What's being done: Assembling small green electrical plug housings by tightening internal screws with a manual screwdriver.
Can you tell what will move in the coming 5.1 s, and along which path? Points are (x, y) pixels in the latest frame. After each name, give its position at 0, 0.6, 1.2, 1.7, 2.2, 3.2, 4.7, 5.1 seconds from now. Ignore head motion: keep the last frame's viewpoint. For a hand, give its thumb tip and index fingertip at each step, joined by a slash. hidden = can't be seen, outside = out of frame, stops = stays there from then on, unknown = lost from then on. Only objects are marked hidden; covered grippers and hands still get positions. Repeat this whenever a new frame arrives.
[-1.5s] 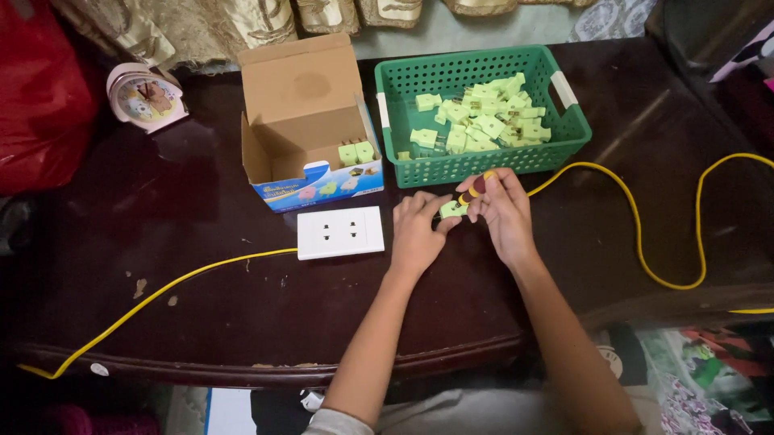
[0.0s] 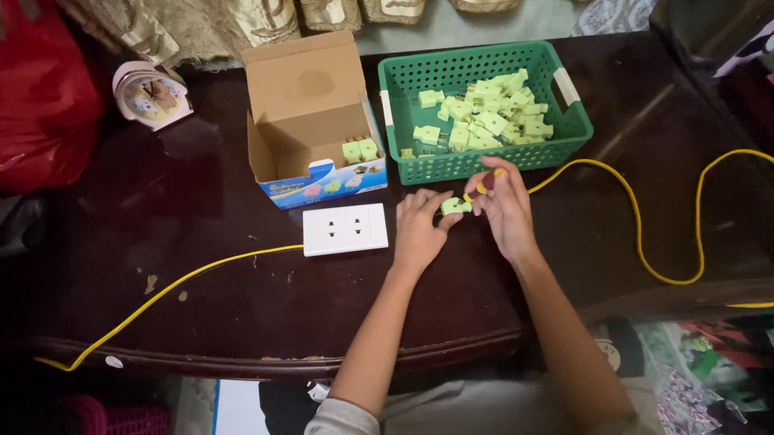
red and yellow screwdriver: (479, 187) (479, 181) (484, 182) (491, 179) (497, 177) (488, 182) stops
green plug cover half: (455, 205) (455, 205) (454, 204) (452, 201) (458, 220) stops
green plug base half: (455, 209) (455, 209) (454, 208) (452, 206) (458, 224) stops
left hand: (459, 215)/(452, 193) (458, 215)/(450, 192) (459, 212)/(448, 191) (456, 211)/(446, 191) (463, 233)/(453, 210) (472, 234)/(453, 206) (473, 243)/(438, 192) (472, 243)/(440, 183)
right hand: (501, 172)/(485, 158) (488, 173)/(479, 160) (484, 174)/(482, 164) (502, 168)/(497, 156) (505, 164)/(498, 157) (493, 166)/(489, 171) (490, 178)/(509, 167) (488, 191)/(481, 187)

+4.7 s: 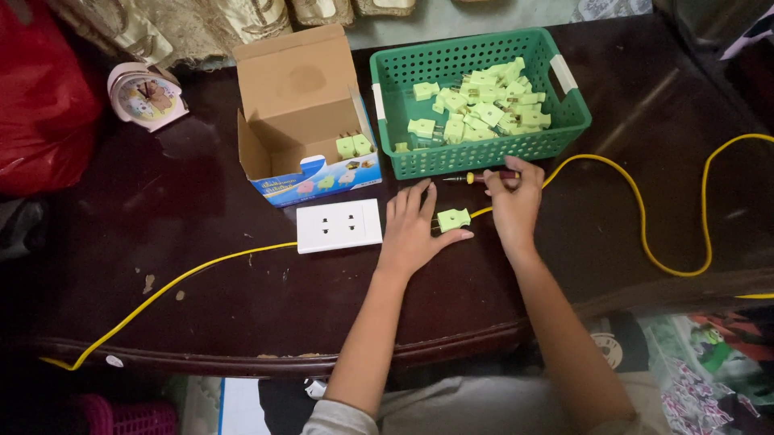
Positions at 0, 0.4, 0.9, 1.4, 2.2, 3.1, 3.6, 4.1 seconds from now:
green plug cover half: (453, 219) (453, 219) (451, 218) (451, 217) (445, 200) (448, 206) stops
brass plug pin: hidden hidden hidden hidden (440, 225) (441, 216) (448, 202) (447, 207)
left hand: (470, 239)/(435, 187) (470, 239)/(436, 178) (460, 238)/(447, 212) (456, 235)/(447, 216) (451, 203)/(438, 199) (442, 199)/(441, 197) (441, 200)/(447, 197) (444, 204)/(447, 205)
right hand: (488, 172)/(507, 161) (485, 185)/(478, 181) (476, 219)/(470, 210) (471, 219)/(470, 213) (468, 217)/(472, 212) (471, 207)/(475, 212) (487, 191)/(488, 201) (480, 196)/(483, 205)

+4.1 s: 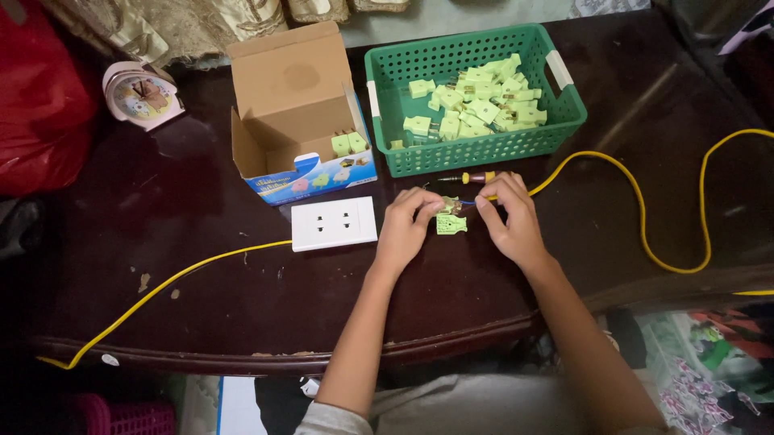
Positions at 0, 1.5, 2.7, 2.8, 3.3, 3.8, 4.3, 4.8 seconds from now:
brass plug pin: (444, 207) (421, 205) stops
left hand: (442, 204)/(445, 205) (409, 201)/(410, 208) (413, 202)/(412, 206) (413, 202)/(411, 205) (407, 177)/(400, 174) (372, 95)/(338, 133) (409, 149)/(370, 156) (393, 165)/(338, 151)

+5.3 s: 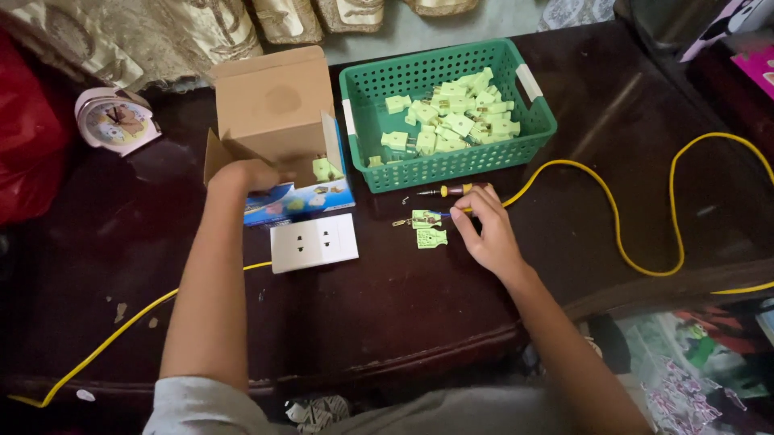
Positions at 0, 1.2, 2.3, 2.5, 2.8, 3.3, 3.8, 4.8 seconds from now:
yellow cable: (612, 201) (613, 200) (605, 198) (604, 199) (604, 197) (613, 193) (630, 193) (624, 194)
brass plug pin: (400, 222) (400, 222) (427, 216) (429, 216) (428, 214) (428, 204) (418, 195) (412, 196)
left hand: (277, 178)/(268, 193) (338, 187)/(337, 168) (423, 218)/(425, 216) (426, 220)/(427, 217) (423, 216)/(424, 211) (418, 212)/(421, 207) (416, 211)/(415, 202) (411, 206)/(410, 196)
right hand: (452, 208)/(456, 216) (452, 208)/(456, 217) (455, 204)/(458, 212) (454, 205)/(457, 213) (457, 203)/(459, 204) (469, 187)/(475, 186) (460, 193)/(472, 175) (438, 210)/(445, 198)

